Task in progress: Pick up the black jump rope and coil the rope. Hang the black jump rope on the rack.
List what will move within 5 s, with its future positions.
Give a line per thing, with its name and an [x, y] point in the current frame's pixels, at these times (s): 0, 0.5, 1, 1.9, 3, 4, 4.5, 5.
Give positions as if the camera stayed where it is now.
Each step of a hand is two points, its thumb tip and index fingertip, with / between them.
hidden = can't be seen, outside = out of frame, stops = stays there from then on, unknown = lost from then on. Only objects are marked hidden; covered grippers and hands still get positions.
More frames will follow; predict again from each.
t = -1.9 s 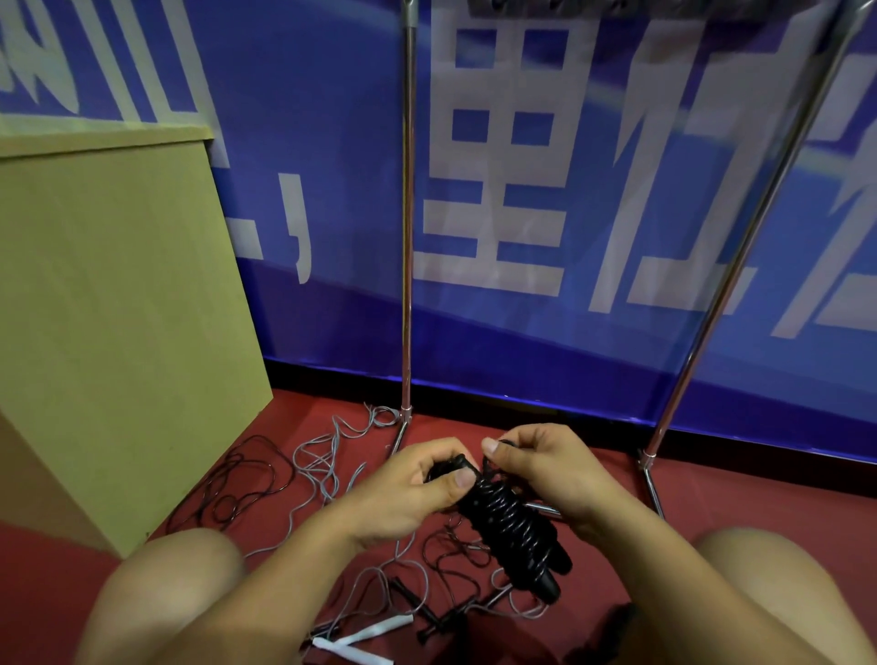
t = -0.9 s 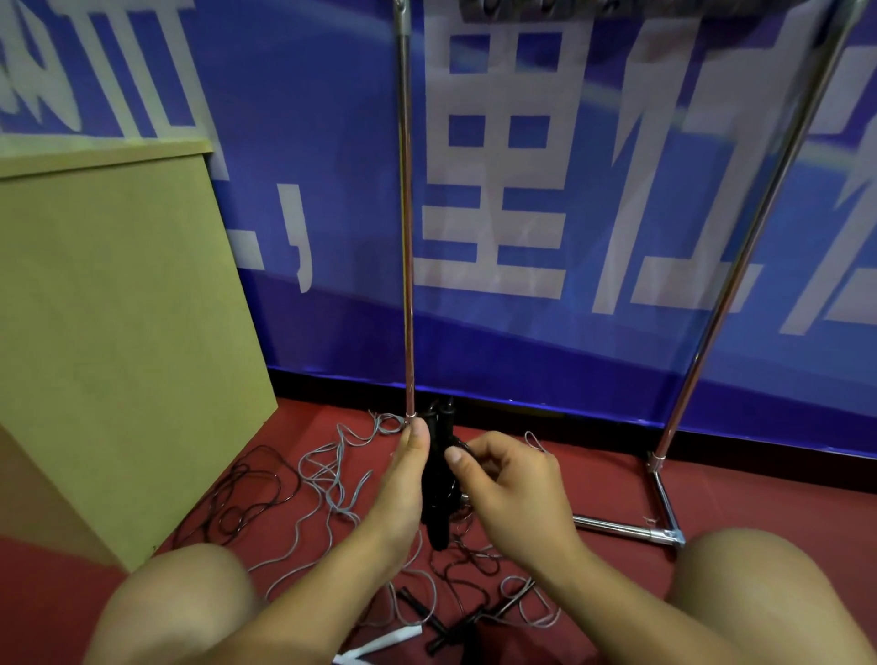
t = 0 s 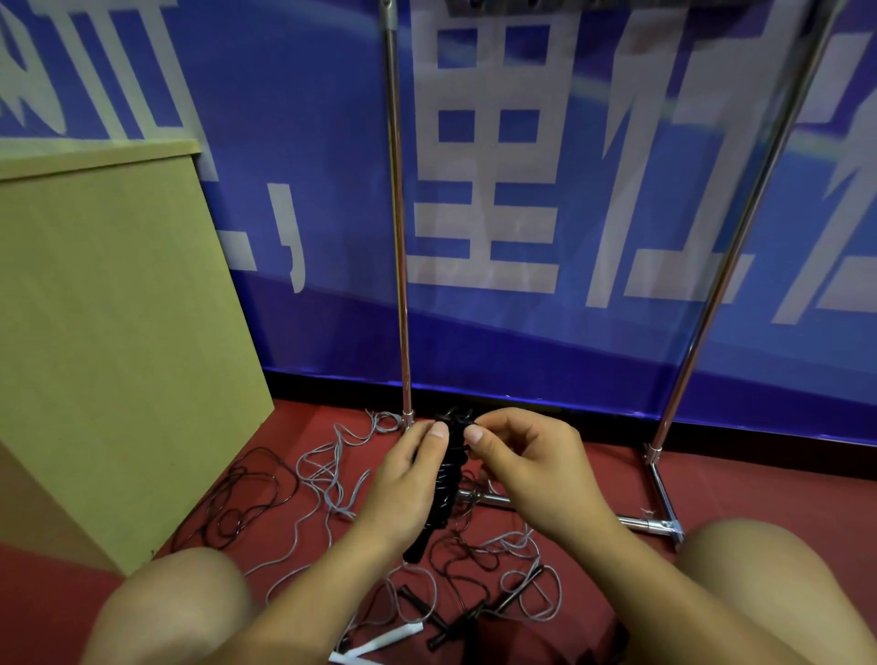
black jump rope: [445, 480] [449, 454] [457, 457] [459, 459] [463, 459] [529, 263] outside outside
left hand: [446, 421]/[465, 429] [454, 438]/[461, 425] [465, 446]/[469, 431] [463, 444]/[452, 436] [478, 458]/[468, 458] [510, 298]/[513, 296] [502, 71]/[505, 108] outside/[489, 16]
right hand: [470, 430]/[466, 438] [474, 430]/[471, 425] [481, 420]/[473, 414] [481, 429]/[489, 445] [481, 419]/[492, 439] [548, 257]/[541, 276] [524, 30]/[508, 28] outside

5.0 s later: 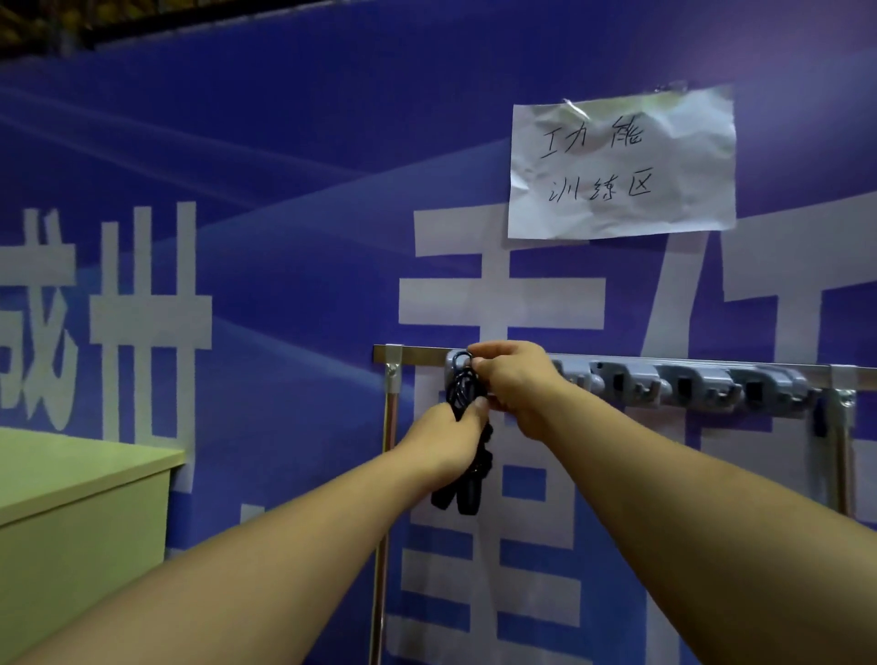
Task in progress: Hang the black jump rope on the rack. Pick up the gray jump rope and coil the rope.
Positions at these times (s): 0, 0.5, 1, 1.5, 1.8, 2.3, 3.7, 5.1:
black jump rope: [470, 439] [452, 468] stops
left hand: [481, 394]/[487, 432] [455, 435]/[444, 449] outside outside unknown
right hand: [477, 364]/[466, 351] [480, 441]/[475, 410] outside outside outside outside outside outside

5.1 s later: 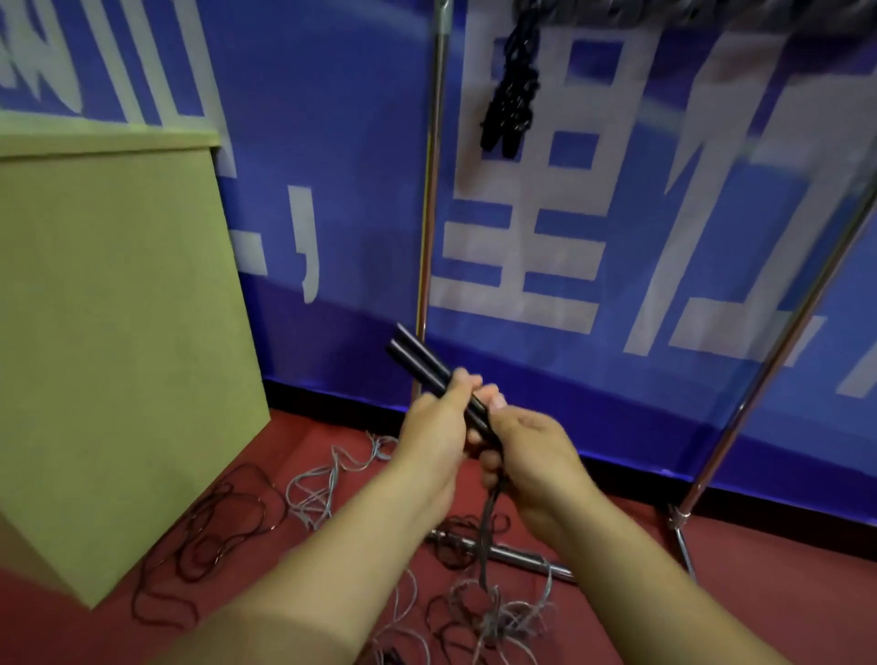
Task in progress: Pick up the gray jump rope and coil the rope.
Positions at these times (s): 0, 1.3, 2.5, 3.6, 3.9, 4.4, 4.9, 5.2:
gray jump rope with black handles: [459, 398] [468, 468] [503, 477] [508, 469] [513, 461] [426, 428] [446, 471] [493, 521]
left hand: [463, 374]/[484, 385] [459, 465]/[447, 477] [510, 476]/[500, 505] [528, 489]/[544, 504] [530, 486]/[542, 483] [428, 429]/[438, 443] [444, 488]/[445, 478] [481, 545]/[475, 543]
right hand: [488, 398]/[465, 429] [574, 428]/[592, 451] [563, 396]/[550, 430] [549, 441]/[555, 450] [547, 415]/[569, 444] [481, 454]/[507, 494] [470, 493]/[492, 506] [494, 461]/[522, 472]

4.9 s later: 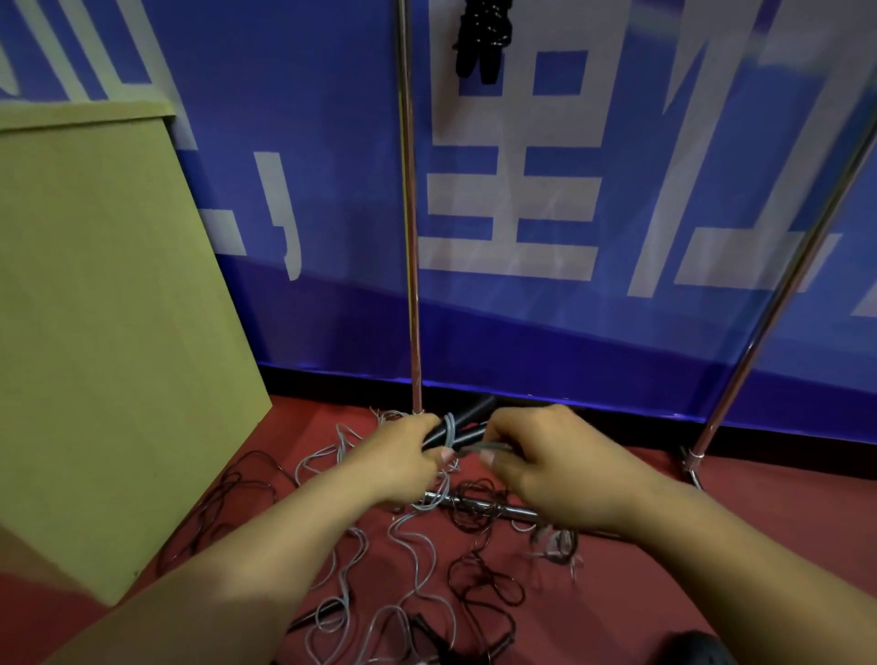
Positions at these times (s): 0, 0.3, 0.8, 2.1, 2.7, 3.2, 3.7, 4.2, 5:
gray jump rope with black handles: [452, 432] [508, 478] [534, 459] [433, 415] [517, 487] [496, 494] [545, 496] [464, 364] [431, 397]
left hand: [452, 449]/[451, 439] [495, 502]/[489, 501] [520, 501]/[540, 476] [437, 428]/[436, 430] [509, 517]/[487, 500] [488, 522]/[481, 496] [539, 532]/[548, 518] [474, 386]/[474, 390] [430, 412]/[428, 418]
right hand: [478, 448]/[503, 459] [501, 414]/[532, 422] [531, 416]/[533, 416] [497, 418]/[501, 432] [502, 399]/[538, 435] [509, 424]/[504, 453] [510, 405]/[531, 411] [497, 405]/[519, 432] [509, 428]/[522, 426]

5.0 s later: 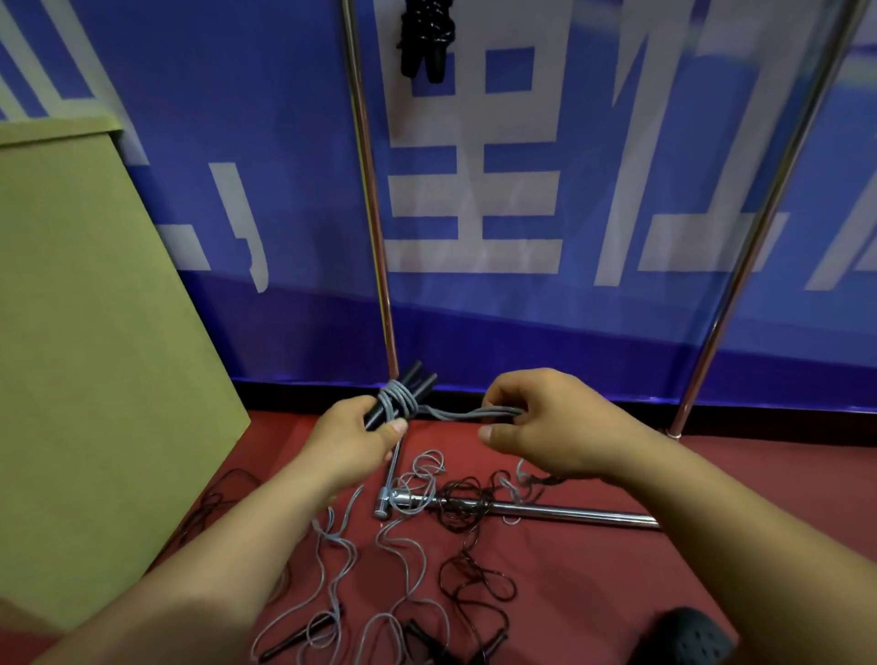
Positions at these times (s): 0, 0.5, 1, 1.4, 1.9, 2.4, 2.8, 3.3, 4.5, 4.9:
gray jump rope with black handles: [399, 400] [478, 481] [498, 456] [413, 343] [373, 358] [401, 385] [393, 382] [531, 518] [431, 374] [423, 406]
left hand: [401, 416]/[400, 422] [467, 513]/[450, 504] [491, 508]/[510, 490] [426, 374]/[443, 370] [385, 377]/[390, 386] [404, 404]/[402, 422] [393, 398]/[393, 418] [510, 538]/[518, 537] [427, 394]/[411, 406] [419, 430]/[402, 422]
right hand: [477, 426]/[489, 423] [470, 392]/[488, 373] [491, 433]/[500, 441] [468, 367]/[475, 416] [501, 387]/[511, 416] [475, 421]/[535, 450] [464, 402]/[515, 439] [514, 339]/[519, 374] [456, 446]/[492, 470] [459, 440]/[488, 463]

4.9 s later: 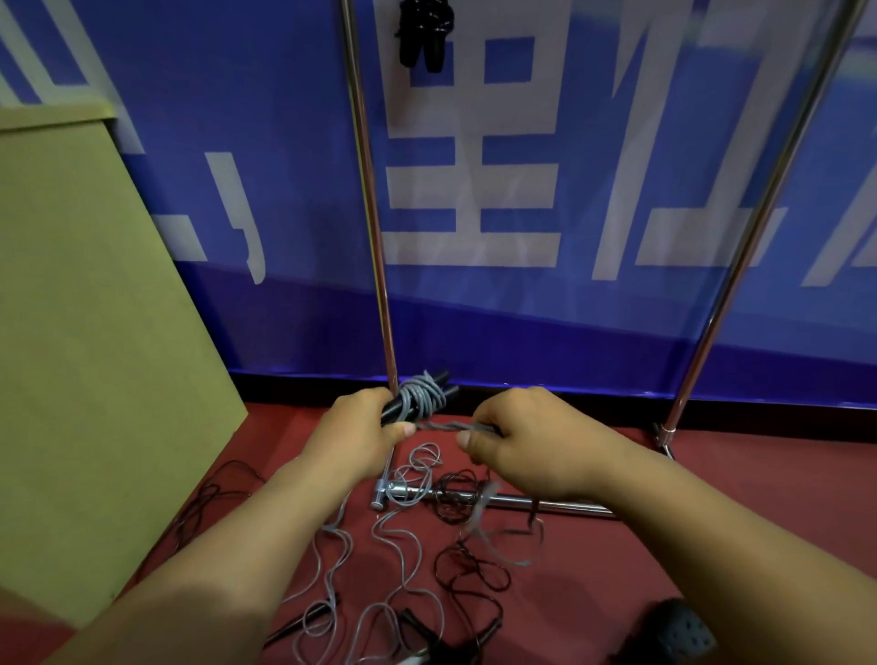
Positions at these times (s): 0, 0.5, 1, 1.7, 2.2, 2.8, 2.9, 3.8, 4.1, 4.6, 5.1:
gray jump rope with black handles: [419, 398] [502, 471] [485, 364] [375, 366] [461, 474] [506, 450] [494, 398] [371, 370] [401, 394] [418, 423] [525, 516]
left hand: [415, 421]/[398, 414] [486, 499]/[448, 481] [472, 407]/[479, 399] [375, 385]/[352, 401] [442, 491]/[436, 469] [484, 470]/[488, 467] [466, 431]/[485, 425] [372, 390]/[360, 412] [385, 416]/[379, 424] [401, 445]/[398, 454] [493, 534]/[513, 509]
right hand: [454, 430]/[482, 454] [473, 384]/[513, 398] [463, 410]/[483, 423] [427, 455]/[475, 464] [458, 381]/[464, 389] [482, 385]/[502, 394] [498, 390]/[506, 398] [461, 431]/[490, 453] [482, 379]/[503, 401] [457, 379]/[469, 390] [469, 388]/[511, 382]

